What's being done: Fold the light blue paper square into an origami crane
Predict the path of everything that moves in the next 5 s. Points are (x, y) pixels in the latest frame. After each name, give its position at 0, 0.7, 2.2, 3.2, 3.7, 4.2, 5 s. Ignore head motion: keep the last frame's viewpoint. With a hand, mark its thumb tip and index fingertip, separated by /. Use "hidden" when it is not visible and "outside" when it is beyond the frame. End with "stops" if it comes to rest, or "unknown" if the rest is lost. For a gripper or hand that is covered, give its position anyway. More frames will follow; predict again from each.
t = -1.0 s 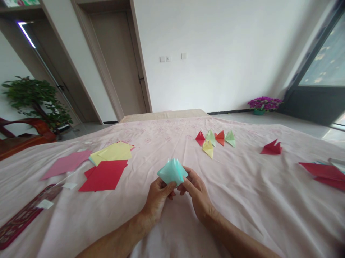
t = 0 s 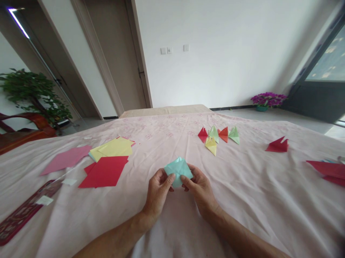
light blue folded origami paper: (178, 171) (180, 168) (183, 202) (189, 194) (181, 172) (175, 169) (179, 167)
left hand: (174, 174)/(175, 173) (179, 176)/(180, 187) (169, 185)/(167, 188) (176, 186)/(175, 187) (179, 177)/(176, 186) (176, 174)/(174, 173) (176, 171)/(178, 170)
right hand: (181, 176)/(182, 165) (183, 172)/(183, 167) (186, 190)/(186, 196) (187, 190)/(186, 192) (183, 176)/(183, 176) (190, 169)/(186, 163) (189, 176)/(189, 168)

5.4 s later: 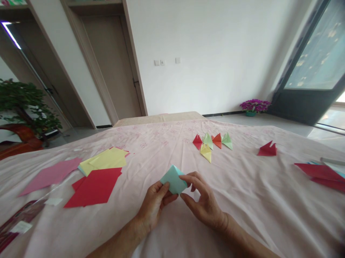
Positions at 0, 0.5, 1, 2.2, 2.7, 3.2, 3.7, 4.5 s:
light blue folded origami paper: (174, 180) (176, 184) (177, 187) (179, 191) (178, 189) (178, 189) (178, 186) (175, 182)
left hand: (171, 181)/(174, 181) (171, 182)/(177, 184) (171, 183)/(176, 184) (172, 185)/(178, 188) (176, 195)/(176, 188) (179, 198)/(174, 190) (179, 196)/(174, 187) (172, 186)/(170, 180)
right hand: (183, 194)/(180, 178) (184, 195)/(181, 178) (183, 201)/(181, 177) (188, 190)/(183, 190) (187, 189)/(187, 189) (192, 194)/(188, 196) (193, 191)/(186, 190) (186, 187)/(184, 188)

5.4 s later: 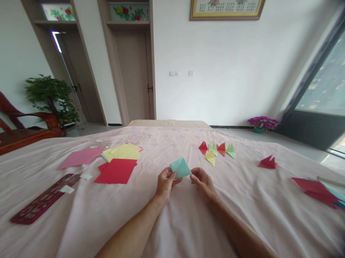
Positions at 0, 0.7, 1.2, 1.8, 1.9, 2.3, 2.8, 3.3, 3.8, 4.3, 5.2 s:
light blue folded origami paper: (181, 168) (190, 171) (191, 174) (185, 171) (185, 170) (186, 171) (188, 171) (185, 170) (186, 169) (183, 167) (186, 170)
left hand: (178, 172)/(177, 168) (182, 175)/(182, 170) (188, 177)/(179, 165) (185, 176)/(174, 166) (183, 175)/(174, 167) (183, 175)/(180, 174) (192, 180)/(187, 174) (187, 175)/(183, 170) (189, 177)/(185, 170) (182, 172)/(185, 170) (189, 180)/(188, 170)
right hand: (191, 175)/(190, 174) (193, 172)/(192, 175) (194, 171)/(193, 168) (191, 171)/(190, 169) (191, 171)/(190, 170) (188, 175)/(191, 177) (191, 174)/(193, 177) (189, 175)/(190, 173) (190, 174)/(192, 173) (186, 177)/(188, 172) (187, 176)/(193, 165)

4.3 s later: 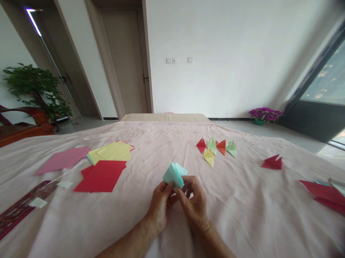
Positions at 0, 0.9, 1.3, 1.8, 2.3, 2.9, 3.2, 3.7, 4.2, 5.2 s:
light blue folded origami paper: (175, 174) (179, 179) (173, 176) (174, 175) (175, 178) (176, 180) (176, 181) (177, 182) (177, 182) (175, 179)
left hand: (174, 182)/(177, 177) (181, 194)/(181, 179) (173, 181)/(174, 178) (172, 182)/(174, 181) (175, 184)/(178, 184) (174, 185)/(177, 186) (174, 185)/(176, 186) (174, 185)/(176, 186) (175, 191)/(176, 185) (177, 187)/(176, 182)
right hand: (178, 188)/(180, 181) (180, 185)/(188, 170) (182, 184)/(190, 171) (186, 188)/(187, 175) (185, 193)/(183, 179) (182, 196)/(181, 181) (180, 196)/(180, 179) (184, 190)/(183, 173) (185, 190)/(180, 174) (182, 185)/(183, 178)

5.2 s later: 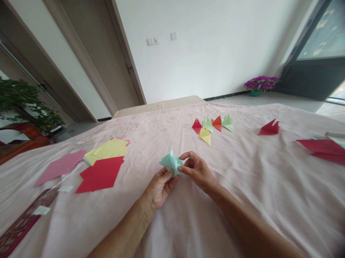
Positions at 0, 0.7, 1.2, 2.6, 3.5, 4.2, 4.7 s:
left hand: (174, 170)/(173, 165) (179, 172)/(175, 167) (178, 174)/(173, 170) (176, 175)/(177, 172) (179, 176)/(179, 172) (177, 174)/(180, 174) (171, 168)/(171, 169)
right hand: (177, 167)/(179, 160) (180, 170)/(174, 169) (179, 174)/(173, 173) (180, 162)/(178, 170) (179, 169)/(180, 170) (178, 167)/(180, 172) (178, 171)/(177, 169)

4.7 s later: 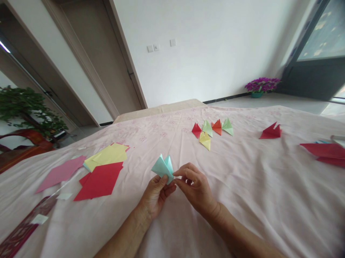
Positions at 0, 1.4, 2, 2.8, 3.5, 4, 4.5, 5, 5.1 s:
light blue folded origami paper: (163, 168) (166, 169) (163, 168) (161, 171) (159, 170) (160, 170) (165, 173) (167, 175) (167, 175)

